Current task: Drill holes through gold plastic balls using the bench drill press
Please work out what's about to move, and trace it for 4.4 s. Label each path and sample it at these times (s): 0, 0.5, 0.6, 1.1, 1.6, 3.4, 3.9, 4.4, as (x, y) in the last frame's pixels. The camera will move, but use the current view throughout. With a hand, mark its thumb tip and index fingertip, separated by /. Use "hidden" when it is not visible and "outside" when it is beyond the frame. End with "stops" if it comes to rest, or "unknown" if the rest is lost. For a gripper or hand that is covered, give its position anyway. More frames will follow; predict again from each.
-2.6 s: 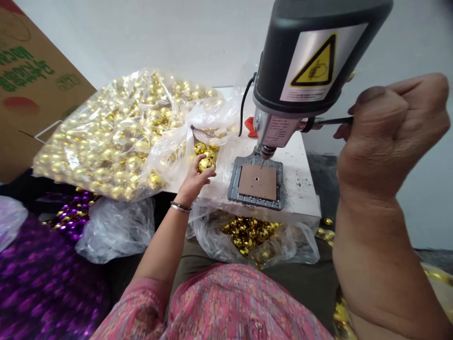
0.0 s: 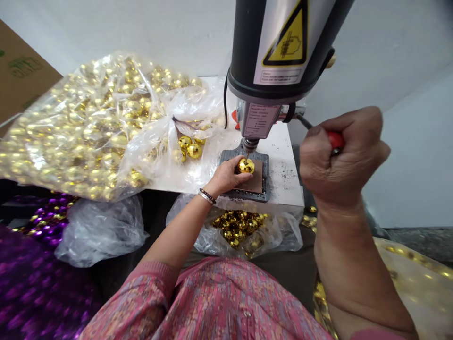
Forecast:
drill press feed lever: (311, 127) (307, 134) (307, 135) (308, 126) (317, 103) hidden (316, 83) (310, 127)
gold plastic ball: (246, 167) (247, 167) (246, 167) (246, 167) (239, 220) hidden hidden hidden
gold plastic ball: (195, 150) (195, 150) (195, 150) (195, 150) (195, 150) (242, 167) stops
left hand: (250, 176)/(248, 159) (250, 176)/(249, 162) (250, 176)/(249, 163) (250, 176)/(248, 164) (236, 199)/(235, 179) (243, 174)/(241, 160) (249, 177)/(247, 162) (250, 177)/(248, 162)
right hand: (311, 132)/(314, 138) (307, 144)/(295, 143) (306, 144)/(296, 144) (324, 119)/(311, 131) (351, 56)/(339, 90) unknown

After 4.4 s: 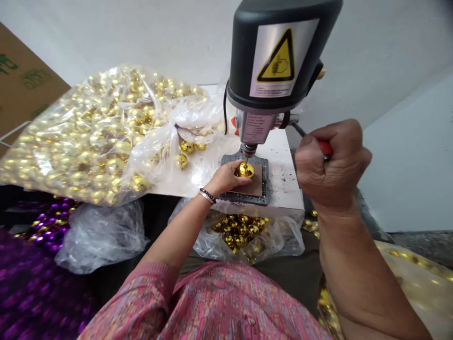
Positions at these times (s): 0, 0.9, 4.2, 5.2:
drill press feed lever: (304, 134) (299, 138) (312, 102) (308, 98)
gold plastic ball: (188, 145) (188, 145) (200, 161) (239, 166)
left hand: (250, 181)/(248, 166) (250, 181)/(248, 168) (204, 161)/(204, 152) (244, 174)/(239, 160)
right hand: (306, 139)/(309, 146) (306, 153)/(300, 151) (346, 43)/(345, 71) (353, 12)/(342, 41)

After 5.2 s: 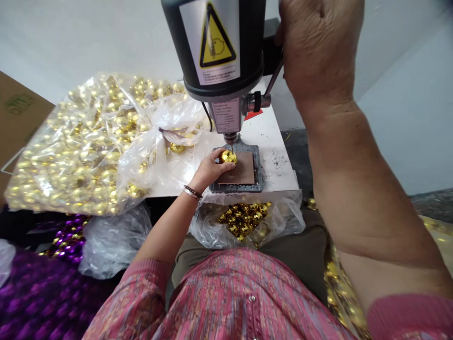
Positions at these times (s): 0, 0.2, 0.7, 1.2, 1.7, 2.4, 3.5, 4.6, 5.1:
drill press feed lever: (275, 76) (276, 76) (275, 89) (274, 114) (275, 119) (274, 114) (277, 95) (278, 67) (277, 70)
gold plastic ball: (229, 158) (233, 160) (235, 161) (236, 161) (238, 162) (237, 162) hidden hidden hidden
gold plastic ball: (177, 146) (177, 146) (177, 146) (177, 146) (177, 146) (177, 146) hidden (222, 162) (229, 161)
left hand: (234, 165)/(228, 151) (237, 169)/(233, 152) (240, 171)/(236, 153) (240, 172)/(238, 154) (241, 172)/(240, 159) (241, 172)/(238, 158) unknown
right hand: outside/(293, 5) outside/(292, 7) (278, 43)/(306, 54) (273, 122)/(265, 124) (275, 132)/(265, 134) (281, 115)/(272, 125) (290, 74)/(274, 97) outside/(278, 19) unknown

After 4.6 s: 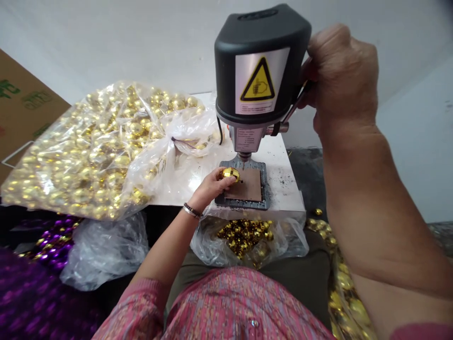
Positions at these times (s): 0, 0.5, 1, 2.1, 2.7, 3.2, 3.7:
drill press feed lever: (298, 99) (297, 102) (296, 106) (284, 152) (300, 116) stops
gold plastic ball: (230, 176) (238, 175) (244, 177) (244, 178) (241, 180) hidden hidden
left hand: (237, 178)/(233, 174) (242, 183)/(237, 170) (247, 187)/(245, 171) (248, 188)/(246, 174) (248, 191)/(244, 176) (196, 164)/(201, 160) (207, 161)/(206, 155)

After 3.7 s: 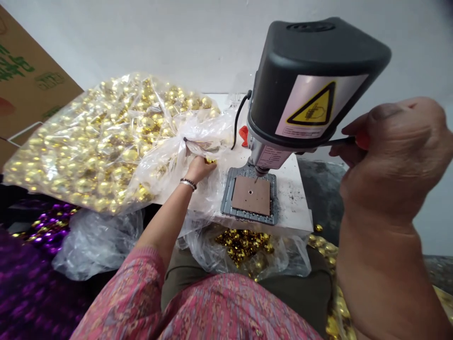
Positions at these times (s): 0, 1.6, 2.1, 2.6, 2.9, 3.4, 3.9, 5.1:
drill press feed lever: (340, 142) hidden hidden (327, 122) (338, 141) (322, 163) (317, 170) (334, 133)
gold plastic ball: (210, 160) (245, 183) (248, 185) (253, 186) (253, 187) (253, 186) (254, 186) hidden
left hand: (216, 164)/(215, 157) (252, 190)/(248, 179) (253, 195)/(251, 177) (256, 196)/(254, 176) (255, 196)/(252, 177) (255, 196)/(253, 178) (255, 196)/(253, 179) (228, 217)/(226, 199)

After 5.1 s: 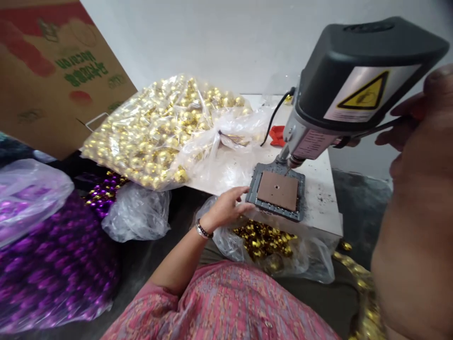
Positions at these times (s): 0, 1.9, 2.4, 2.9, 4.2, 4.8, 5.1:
drill press feed lever: (382, 127) hidden hidden (384, 134) (386, 113) (382, 114) (376, 116)
gold plastic ball: hidden hidden hidden (216, 149) (242, 175) (251, 185) (255, 185)

